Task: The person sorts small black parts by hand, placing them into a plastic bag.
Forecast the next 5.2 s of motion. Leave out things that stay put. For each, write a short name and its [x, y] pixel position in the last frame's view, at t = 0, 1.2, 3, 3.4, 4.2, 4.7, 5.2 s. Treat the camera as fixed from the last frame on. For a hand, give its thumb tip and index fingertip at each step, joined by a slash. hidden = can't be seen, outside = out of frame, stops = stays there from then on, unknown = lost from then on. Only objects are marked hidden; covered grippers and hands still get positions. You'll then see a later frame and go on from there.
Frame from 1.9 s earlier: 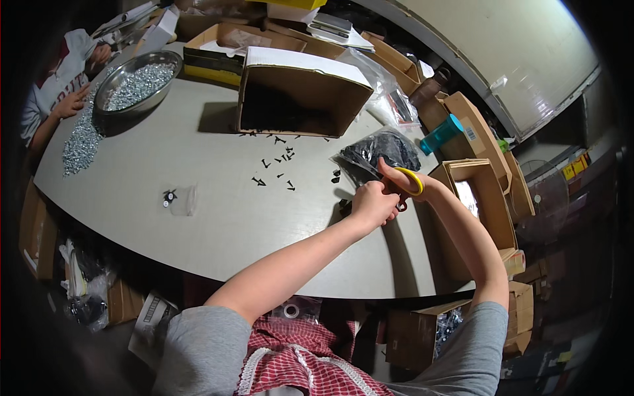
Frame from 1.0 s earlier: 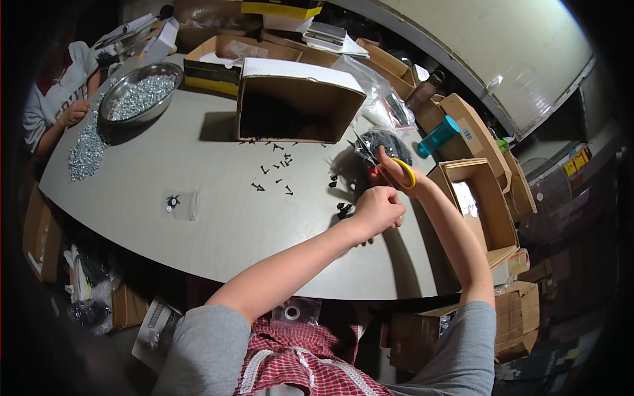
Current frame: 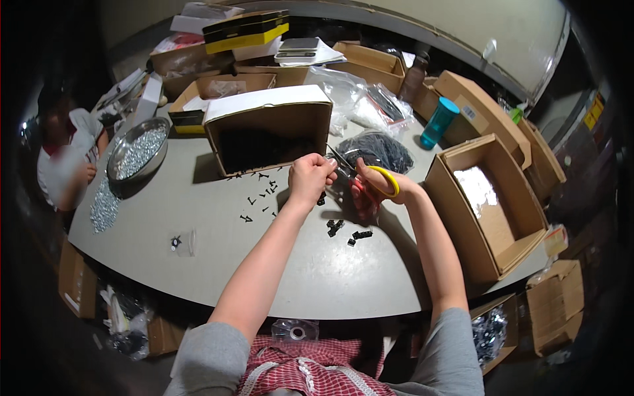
red and yellow scissors: [361, 179] [357, 182] [324, 286] [190, 190] [181, 178] stops
large plastic bag of black clips: [376, 153] [385, 157] [362, 170] stops
clear plastic strip: hidden hidden [156, 278] [156, 357] [194, 392] [194, 392] hidden
left hand: [334, 161]/[332, 170] [323, 159]/[325, 166] [161, 279]/[170, 280] [149, 363]/[152, 361] [234, 363]/[229, 369] [259, 365]/[256, 362] [204, 339]/[199, 333]
right hand: [358, 159]/[358, 200] [366, 150]/[363, 195] [340, 300]/[340, 281] [203, 195]/[201, 182] [223, 282]/[211, 274] [232, 293]/[216, 285] [204, 248]/[214, 236]

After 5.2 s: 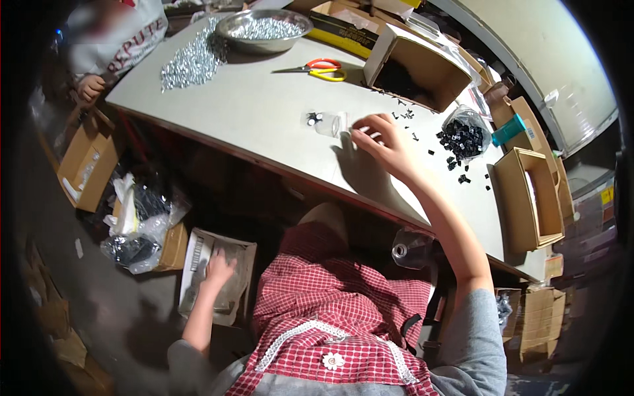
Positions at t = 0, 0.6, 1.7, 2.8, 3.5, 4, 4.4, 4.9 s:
small clear zip bag with parts: [325, 122] [378, 151] [382, 253] [381, 255] [380, 254] [384, 255] stops
left hand: [231, 259]/[224, 252] [382, 169]/[377, 149] [394, 259]/[391, 242] [402, 258]/[394, 251] [402, 257]/[387, 255] [404, 261]/[400, 252] stops
right hand: [352, 136]/[354, 131] [377, 166]/[385, 162] [450, 207]/[439, 187] [465, 186]/[458, 165] [457, 194]/[444, 175] [478, 202]/[470, 184] [474, 183]/[469, 171] [454, 181]/[447, 159]

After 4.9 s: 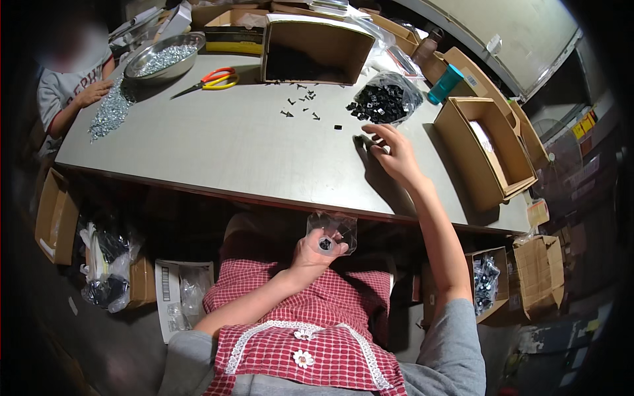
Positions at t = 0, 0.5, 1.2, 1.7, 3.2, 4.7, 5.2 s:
small clear zip bag with parts: [324, 247] [324, 246] [313, 250] [305, 254] [340, 218] [451, 220] hidden
left hand: [345, 245]/[334, 238] [342, 246]/[331, 242] [342, 242]/[338, 226] [322, 263]/[314, 253] [325, 212]/[323, 209] [345, 173]/[346, 176] [351, 152]/[355, 149]
right hand: [380, 151]/[365, 130] [396, 163]/[371, 140] [361, 261]/[334, 230] [358, 266]/[337, 247] [341, 225]/[345, 201] [452, 218]/[445, 210] [507, 166]/[506, 163]

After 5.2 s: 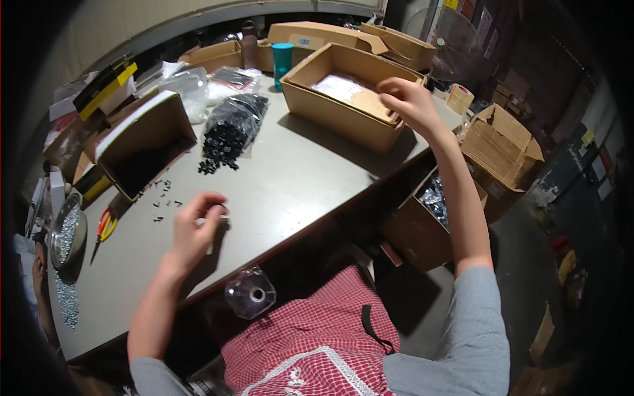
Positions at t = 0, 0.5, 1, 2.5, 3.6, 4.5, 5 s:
small clear zip bag: hidden hidden [336, 93] [209, 203] [205, 212] [187, 198] [167, 182]
left hand: [220, 211]/[222, 205] [225, 230]/[227, 223] [222, 220]/[224, 213] [197, 207]/[187, 169] [203, 203]/[205, 215] [175, 185]/[183, 196] [152, 175]/[152, 173]
right hand: [381, 96]/[382, 91] [360, 96]/[360, 99] [342, 78]/[353, 80] [204, 191]/[204, 180] [196, 211]/[212, 212] [204, 192]/[194, 189] [214, 200]/[184, 190]

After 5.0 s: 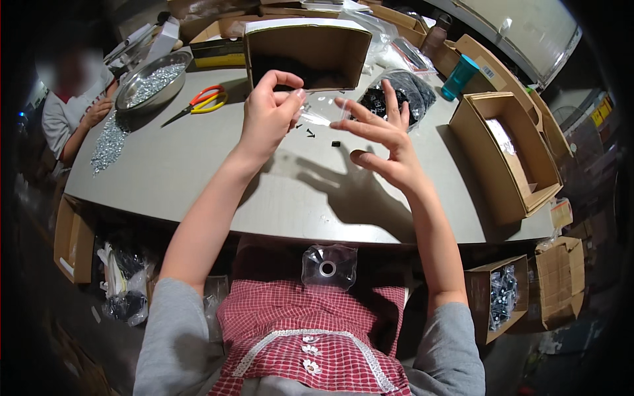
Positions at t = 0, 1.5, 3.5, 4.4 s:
small clear zip bag: [319, 109] hidden hidden [335, 273]
left hand: [306, 91]/[304, 89] [301, 285]/[301, 280] [336, 279]/[334, 276] [340, 276]/[334, 275]
right hand: [358, 160]/[335, 130] [341, 64]/[337, 56] [350, 57]/[344, 53] [355, 85]/[349, 74]

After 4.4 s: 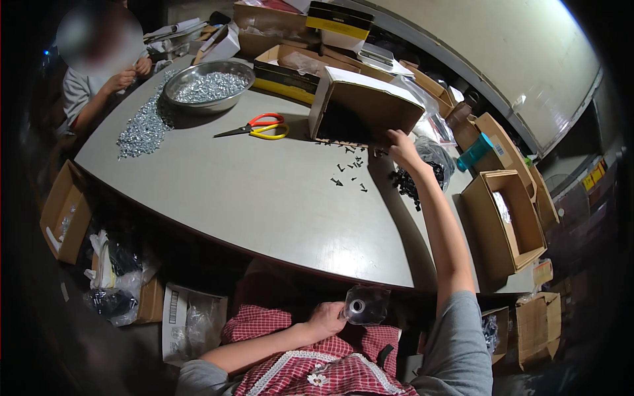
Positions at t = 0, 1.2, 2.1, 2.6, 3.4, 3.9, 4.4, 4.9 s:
left hand: [354, 314]/[346, 312] [361, 308]/[355, 308] [357, 312]/[352, 308] [370, 314]/[357, 306] [371, 314]/[368, 296] [366, 311]/[360, 296] [365, 313]/[360, 294] [361, 306]/[356, 290]
right hand: [391, 147]/[386, 135] [364, 125]/[370, 137] [278, 164]/[305, 152] [331, 184]/[347, 157] [360, 283]/[372, 236] [393, 245]/[382, 226] [387, 246]/[362, 233] [382, 259]/[362, 246]

